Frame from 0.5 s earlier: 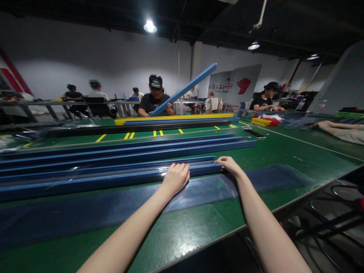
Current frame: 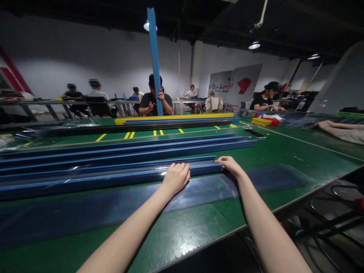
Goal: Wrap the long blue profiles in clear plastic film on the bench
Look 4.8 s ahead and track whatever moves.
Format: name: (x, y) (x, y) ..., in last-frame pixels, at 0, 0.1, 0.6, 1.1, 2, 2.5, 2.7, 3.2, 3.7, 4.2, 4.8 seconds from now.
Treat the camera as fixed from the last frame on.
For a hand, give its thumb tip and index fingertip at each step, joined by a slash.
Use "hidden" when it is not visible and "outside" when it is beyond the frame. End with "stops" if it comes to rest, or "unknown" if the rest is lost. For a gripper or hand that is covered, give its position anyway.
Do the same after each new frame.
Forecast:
right hand: (215, 162)/(218, 164) (215, 162)/(218, 164) (214, 163)/(218, 164) (214, 162)/(217, 164) (214, 162)/(217, 164) (216, 158)/(216, 163) (218, 156)/(216, 162) (219, 154)/(216, 162) stops

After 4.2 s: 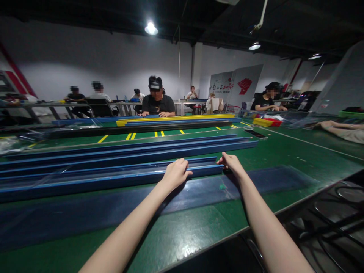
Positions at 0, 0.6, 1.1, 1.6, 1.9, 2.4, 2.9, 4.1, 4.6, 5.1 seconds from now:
long blue channel profile with clear film: (111, 177) (112, 177) (112, 177) (112, 177) (111, 178) (107, 178) (100, 179) (88, 181) (90, 180) (96, 178)
left hand: (191, 172)/(187, 170) (191, 172)/(186, 171) (191, 173)/(187, 171) (192, 172)/(187, 171) (192, 173)/(187, 172) (189, 175)/(185, 172) (176, 176)/(170, 171) (176, 177)/(170, 173) (175, 176)/(171, 166) (173, 177)/(169, 170)
right hand: (222, 153)/(220, 161) (220, 154)/(218, 162) (220, 154)/(218, 162) (213, 156)/(215, 167) (206, 163)/(213, 170) (200, 170)/(202, 171) (200, 170)/(202, 172) (184, 173)/(189, 173) (186, 171)/(192, 173) (194, 168)/(199, 171)

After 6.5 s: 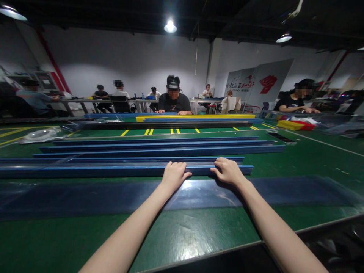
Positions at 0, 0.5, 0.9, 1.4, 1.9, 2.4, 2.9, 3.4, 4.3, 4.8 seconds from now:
long blue channel profile with clear film: (124, 168) (124, 167) (124, 167) (125, 167) (125, 167) (125, 167) (124, 167) (127, 168) (130, 167) (135, 167)
right hand: (212, 168)/(217, 171) (212, 168)/(216, 171) (211, 169)/(216, 171) (211, 169)/(214, 169) (211, 168)/(214, 168) (211, 168)/(214, 168) (203, 170)/(207, 170) (211, 169)/(215, 170) (200, 170)/(204, 169) (212, 168)/(216, 169)

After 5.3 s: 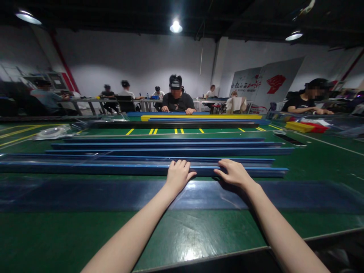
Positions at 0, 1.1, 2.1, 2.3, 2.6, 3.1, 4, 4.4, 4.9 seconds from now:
right hand: (215, 170)/(219, 170) (213, 171)/(214, 167) (213, 171)/(213, 166) (213, 171)/(213, 166) (213, 170)/(213, 166) (213, 171)/(213, 168) (204, 171)/(205, 168) (204, 170)/(208, 170) (205, 170)/(209, 171)

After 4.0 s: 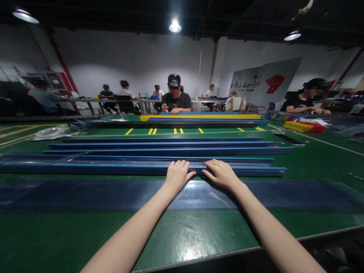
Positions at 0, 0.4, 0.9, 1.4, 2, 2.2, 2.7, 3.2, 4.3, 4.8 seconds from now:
long blue channel profile with clear film: (142, 166) (142, 166) (141, 166) (141, 166) (151, 166) (151, 166) (151, 166) (151, 165) (151, 166) (157, 166)
right hand: (203, 171)/(204, 168) (203, 170)/(207, 170) (204, 169)/(208, 170) (206, 169)/(210, 170) (222, 168)/(226, 170) (222, 168)/(226, 170) (222, 168)/(226, 170) (221, 168)/(225, 169) (205, 168)/(210, 170) (214, 168)/(219, 171)

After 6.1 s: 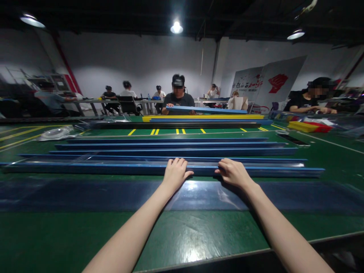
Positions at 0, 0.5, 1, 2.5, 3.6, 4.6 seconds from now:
right hand: (217, 169)/(221, 172) (216, 169)/(221, 172) (216, 169)/(221, 172) (216, 169)/(221, 172) (207, 171)/(208, 167) (207, 169)/(209, 170)

